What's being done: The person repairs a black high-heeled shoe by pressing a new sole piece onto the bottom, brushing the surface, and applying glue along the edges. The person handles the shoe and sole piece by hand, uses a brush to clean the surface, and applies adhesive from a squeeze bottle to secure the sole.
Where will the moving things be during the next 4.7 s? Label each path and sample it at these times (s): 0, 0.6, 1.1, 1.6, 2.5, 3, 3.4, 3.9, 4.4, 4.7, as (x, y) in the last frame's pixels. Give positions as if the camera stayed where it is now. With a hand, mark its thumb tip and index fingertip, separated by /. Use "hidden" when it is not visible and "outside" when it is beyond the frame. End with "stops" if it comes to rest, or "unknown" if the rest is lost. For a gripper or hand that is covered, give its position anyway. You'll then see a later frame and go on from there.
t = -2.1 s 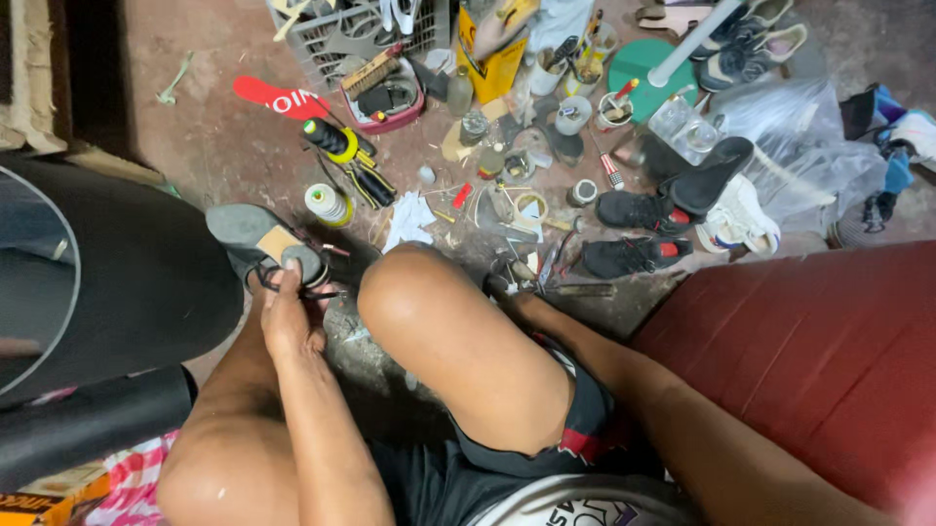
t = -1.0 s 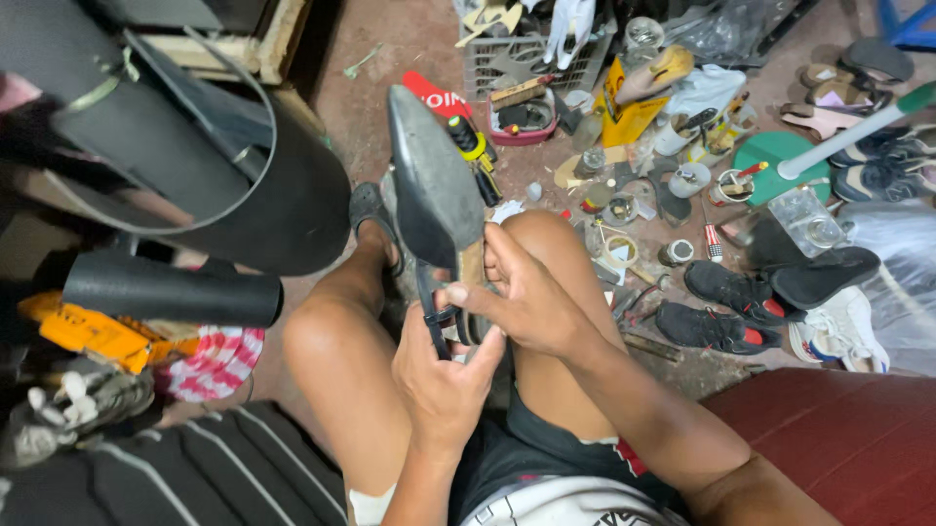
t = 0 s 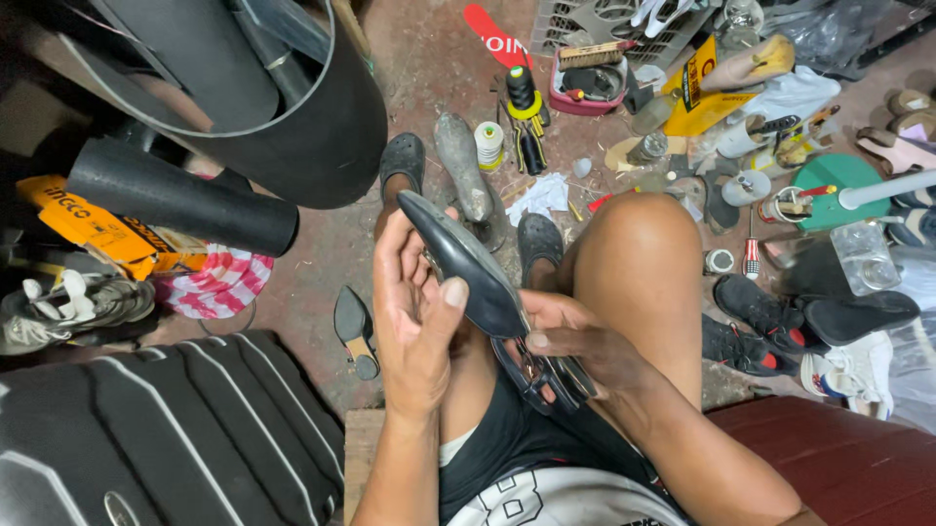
black pointed heeled shoe: (490, 297) (502, 291) (497, 292) (497, 304) (465, 280) (469, 238) (495, 224) (501, 198) (500, 192) (496, 210)
translucent glue squeeze bottle: (582, 167) (582, 167) (582, 167) (582, 167) (582, 167) (582, 167) (582, 167) (586, 160) (610, 117) (670, 114)
left hand: (459, 286)/(410, 202) (507, 296)/(433, 208) (511, 300)/(441, 217) (501, 302)/(443, 221) (451, 243)/(426, 182) (474, 213)/(423, 148) (500, 209)/(452, 151) (503, 191)/(446, 150) (492, 192)/(444, 161) (479, 209)/(431, 183)
right hand: (533, 336)/(489, 321) (553, 276)/(543, 243) (522, 280)/(519, 264) (516, 277)/(516, 272) (762, 215)/(746, 200) (637, 269)/(627, 266) (595, 212)/(598, 199) (589, 160)/(592, 149) (604, 116)/(609, 114) (661, 120)/(677, 99)

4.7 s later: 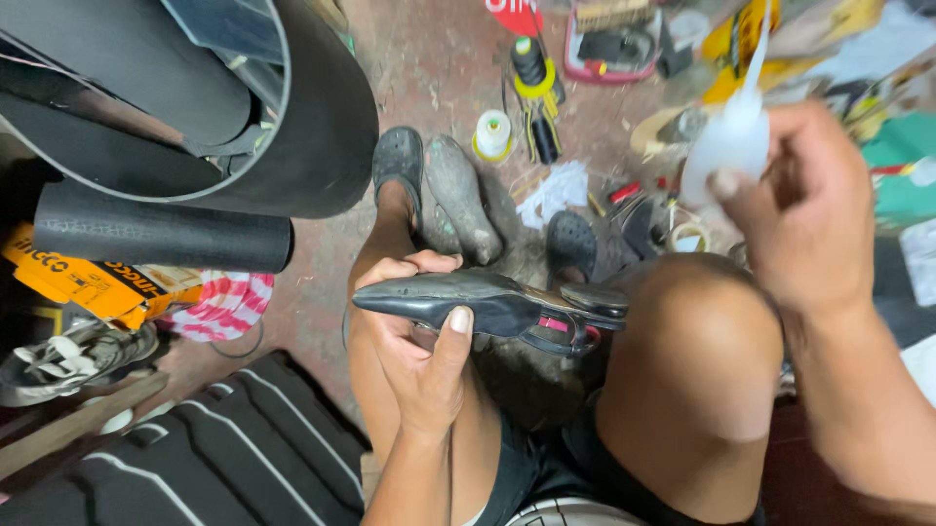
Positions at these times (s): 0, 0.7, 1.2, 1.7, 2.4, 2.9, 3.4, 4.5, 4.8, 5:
black pointed heeled shoe: (490, 305) (448, 323) (463, 321) (502, 336) (527, 369) (534, 368) (509, 359) (477, 320) stops
translucent glue squeeze bottle: (728, 149) (588, 311) (586, 319) (570, 270) (530, 263) (543, 272) (562, 282) (591, 329) stops
left hand: (466, 312)/(408, 268) (447, 325)/(394, 282) (439, 314)/(401, 275) (501, 321)/(443, 282) (511, 337)/(480, 295) (503, 377)/(475, 275) (469, 335)/(438, 261) (450, 306)/(397, 263) stops
right hand: (716, 173)/(741, 143) (566, 328)/(588, 295) (570, 339)/(586, 304) (536, 307)/(551, 242) (503, 307)/(509, 253) (518, 323)/(513, 262) (551, 317)/(554, 267) (566, 344)/(590, 310) stops

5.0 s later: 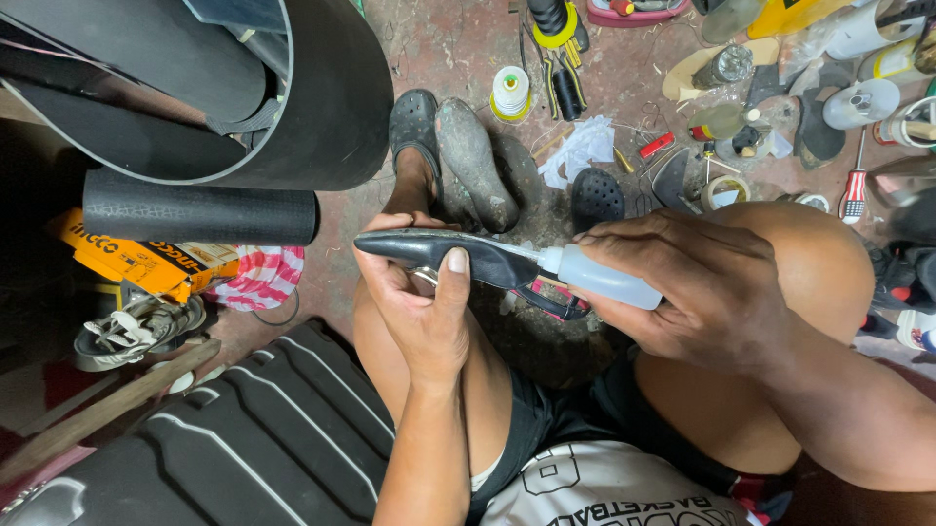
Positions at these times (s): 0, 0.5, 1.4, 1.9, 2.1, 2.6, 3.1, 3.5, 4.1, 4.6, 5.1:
black pointed heeled shoe: (488, 264) (488, 262) (485, 264) (548, 290) (548, 293) (536, 291) (545, 294) stops
translucent glue squeeze bottle: (601, 275) (601, 272) (616, 269) (563, 209) (559, 215) (544, 219) (553, 215) (562, 205) (569, 216) stops
left hand: (462, 254)/(402, 219) (461, 253)/(402, 217) (457, 250)/(403, 215) (519, 270)/(483, 197) (520, 268)/(485, 195) (507, 253)/(474, 196) (519, 266)/(482, 197) (538, 269)/(493, 197) (545, 270)/(500, 202) stops
right hand: (577, 289)/(601, 248) (575, 283)/(604, 242) (588, 282)/(602, 246) (538, 240)/(533, 192) (531, 248)/(524, 205) (507, 240)/(521, 198) (519, 246)/(518, 208) (535, 233)/(522, 206) (534, 248)/(541, 206) stops

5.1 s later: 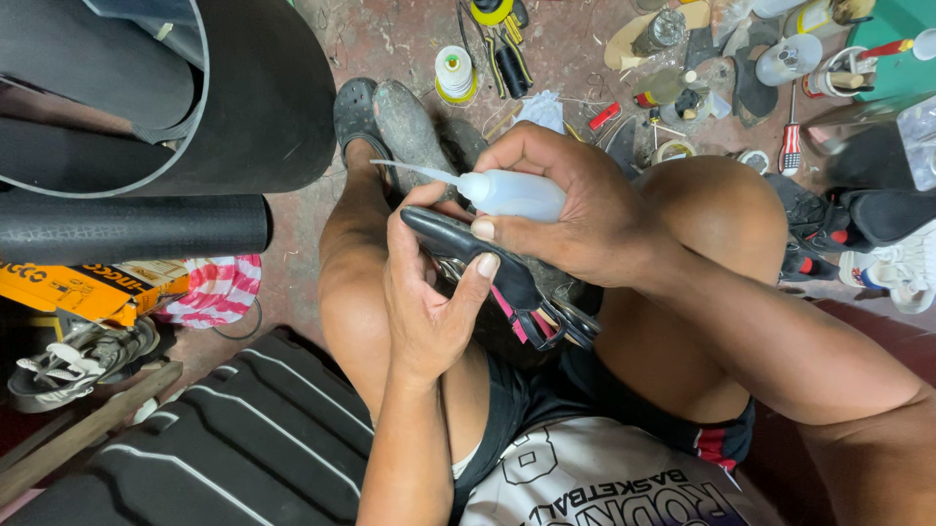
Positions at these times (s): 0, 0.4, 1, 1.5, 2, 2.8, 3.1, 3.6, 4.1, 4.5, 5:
black pointed heeled shoe: (505, 275) (472, 256) (448, 253) stops
translucent glue squeeze bottle: (512, 196) (542, 212) (549, 249) (543, 247) (538, 250) (538, 250) (539, 250) (547, 254) (563, 254) (552, 251) (552, 251)
left hand: (495, 256)/(443, 188) (458, 241)/(390, 188) (431, 238)/(363, 195) (433, 240)/(364, 196) (432, 240)/(362, 197) (433, 239)/(363, 196) (434, 239)/(365, 196) (438, 239)/(371, 197) (429, 235)/(368, 195) stops
right hand: (481, 234)/(481, 183) (526, 238)/(540, 180) (533, 266)/(535, 223) (523, 265)/(531, 221) (526, 266)/(533, 220) (529, 261)/(534, 218) (528, 263)/(535, 220) (534, 262)/(542, 223) (550, 264)/(559, 222) (539, 260)/(551, 225) (542, 261)/(548, 224)

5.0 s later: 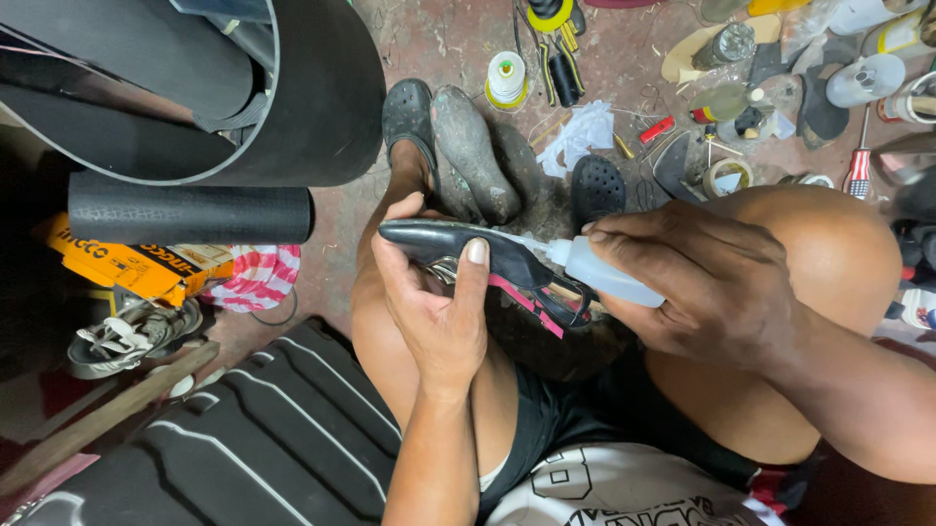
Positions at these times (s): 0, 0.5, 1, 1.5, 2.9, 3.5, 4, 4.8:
translucent glue squeeze bottle: (607, 269) (626, 270) (623, 267) (603, 272) (595, 272) (593, 273) (605, 270) (603, 275)
left hand: (478, 246)/(420, 203) (476, 246)/(415, 200) (502, 263)/(428, 206) (513, 263)/(442, 208) (519, 265)/(450, 209) (519, 265)/(452, 210) (511, 262)/(443, 206) (512, 260)/(446, 203)
right hand: (594, 278)/(606, 241) (615, 279)/(616, 241) (604, 281)/(615, 228) (586, 287)/(596, 240) (575, 284)/(594, 244) (573, 286)/(591, 243) (581, 281)/(595, 242) (585, 282)/(602, 241)

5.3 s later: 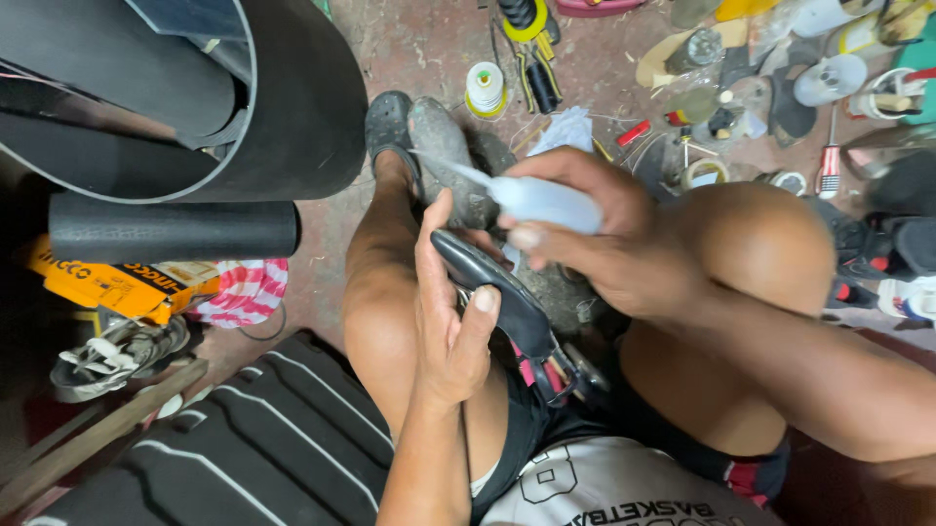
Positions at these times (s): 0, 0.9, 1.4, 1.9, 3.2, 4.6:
black pointed heeled shoe: (512, 311) (524, 319) (519, 320) (509, 305) (519, 297) (493, 303)
translucent glue squeeze bottle: (546, 205) (524, 207) (519, 212) (523, 208) (535, 199) (514, 225)
left hand: (494, 292)/(444, 198) (506, 280)/(462, 194) (490, 268)/(458, 187) (464, 259)/(432, 175) (490, 259)/(427, 182) (431, 225)/(433, 174)
right hand: (522, 236)/(512, 191) (507, 245)/(496, 208) (504, 249)/(487, 210) (506, 245)/(488, 202) (519, 248)/(505, 185) (506, 291)/(475, 204)

